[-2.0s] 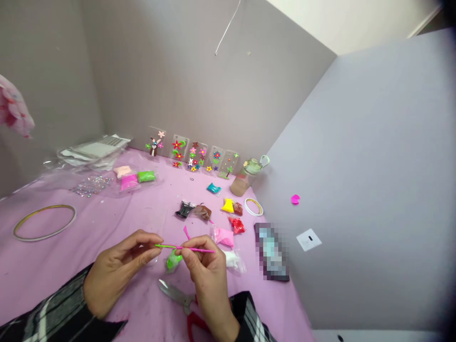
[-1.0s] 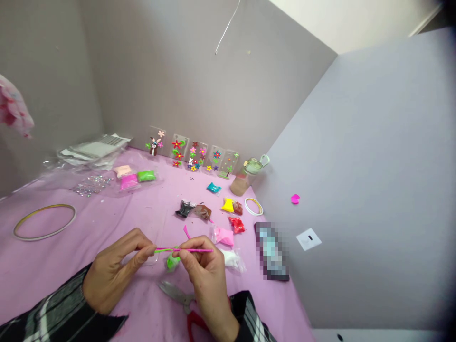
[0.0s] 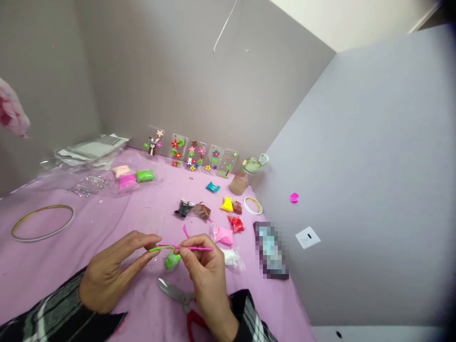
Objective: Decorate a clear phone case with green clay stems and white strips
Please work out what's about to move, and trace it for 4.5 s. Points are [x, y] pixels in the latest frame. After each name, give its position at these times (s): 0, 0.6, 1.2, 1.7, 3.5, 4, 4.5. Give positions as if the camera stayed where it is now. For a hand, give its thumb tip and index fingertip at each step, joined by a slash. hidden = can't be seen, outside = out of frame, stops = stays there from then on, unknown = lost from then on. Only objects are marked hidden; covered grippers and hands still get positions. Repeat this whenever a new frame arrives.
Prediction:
long green clay stem: [158, 249] [159, 249] [149, 242] [116, 241] [133, 232] [139, 223] [139, 224]
thin pink sculpting stick: [187, 248] [188, 249] [188, 247] [188, 261] hidden hidden hidden
left hand: [151, 252]/[160, 243] [153, 254]/[164, 248] [145, 244]/[148, 241] [112, 243]/[115, 239] [129, 240]/[130, 232] unknown
right hand: [178, 246]/[182, 251] [175, 247]/[179, 252] [181, 247]/[179, 251] [192, 259]/[188, 244] [137, 224]/[140, 226] [138, 220]/[142, 224] [143, 219]/[145, 222]

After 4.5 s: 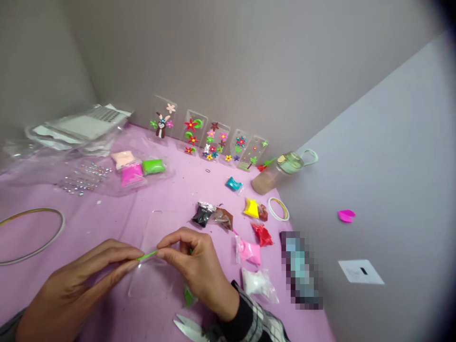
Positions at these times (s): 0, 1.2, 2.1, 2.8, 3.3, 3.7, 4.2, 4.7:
long green clay stem: [147, 256] [150, 255] [151, 254] [152, 252] [151, 257] [146, 265] stops
right hand: [152, 249]/[155, 251] [161, 251]/[153, 252] [162, 249]/[154, 244] [165, 247]/[156, 243] [162, 251]/[154, 247] [155, 259]/[148, 258] [154, 257]/[156, 256] [173, 257]/[162, 255]

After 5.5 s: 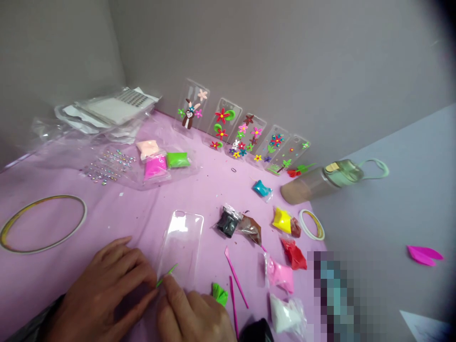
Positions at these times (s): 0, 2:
left hand: [147, 284]/[154, 290] [143, 304]/[154, 279]

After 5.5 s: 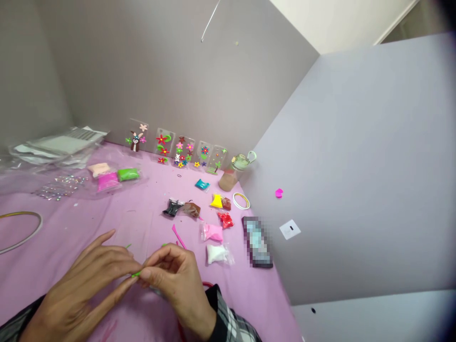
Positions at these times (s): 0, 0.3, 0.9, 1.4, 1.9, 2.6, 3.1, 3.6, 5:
short green clay stem: [136, 275] [138, 273] [138, 275] [139, 276] [129, 263] [128, 261] [126, 264] [122, 279] [133, 272]
green clay lump: hidden hidden hidden hidden [138, 273] [152, 261] hidden hidden [163, 248]
left hand: [121, 275]/[134, 273] [122, 276]/[137, 269] [115, 275]/[139, 274] [122, 275]/[140, 274] [126, 270]/[130, 264] [126, 269]/[129, 264] [129, 270]/[127, 270] [124, 265]/[111, 295] [133, 278]/[140, 274]
right hand: [130, 281]/[147, 269] [124, 285]/[146, 270] [124, 287]/[146, 271] [126, 282]/[146, 270] [134, 274]/[144, 269] [152, 251]/[149, 261] [146, 258]/[142, 267] [140, 263]/[138, 266] [135, 266]/[140, 278]

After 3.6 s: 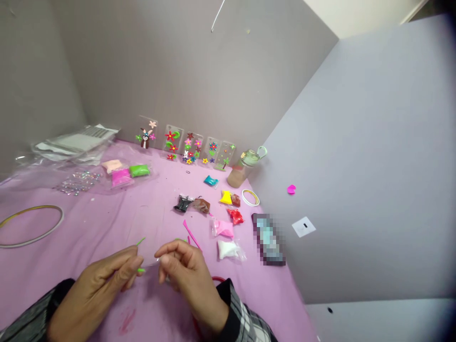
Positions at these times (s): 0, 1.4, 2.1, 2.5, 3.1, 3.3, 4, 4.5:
short green clay stem: [140, 271] [151, 265] [154, 264] [152, 262] [155, 264] [151, 261] [152, 265] [149, 265]
left hand: [142, 257]/[130, 285] [150, 270]/[157, 267] [150, 269]/[155, 268] [148, 270]/[154, 261] [145, 267]/[153, 265] [152, 271]/[154, 254] [149, 266]/[155, 265] [145, 269]/[154, 263]
right hand: [158, 256]/[155, 259] [153, 259]/[157, 271] [157, 255]/[156, 278] [154, 258]/[156, 274] [155, 258]/[156, 276] [153, 260]/[154, 272] [153, 259]/[156, 275] [151, 261]/[155, 277]

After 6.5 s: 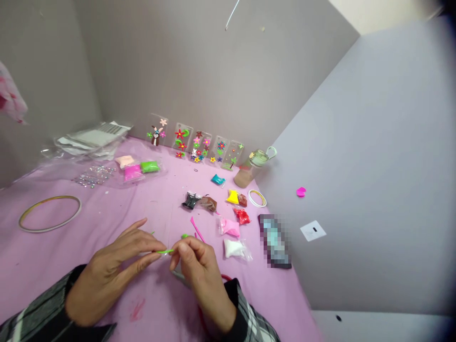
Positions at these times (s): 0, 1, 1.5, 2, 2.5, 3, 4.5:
short green clay stem: [164, 253] [160, 242] stops
left hand: [154, 253]/[162, 254] [162, 237]/[162, 243] [160, 237]/[161, 244] [158, 238]/[160, 243] [157, 238]/[159, 244] [157, 237]/[158, 242] [157, 234]/[156, 239]
right hand: [180, 241]/[170, 262] [170, 254]/[162, 260] [170, 256]/[162, 259] [170, 257]/[161, 256] [179, 263]/[163, 249] [176, 268]/[162, 256] [174, 267]/[161, 261]

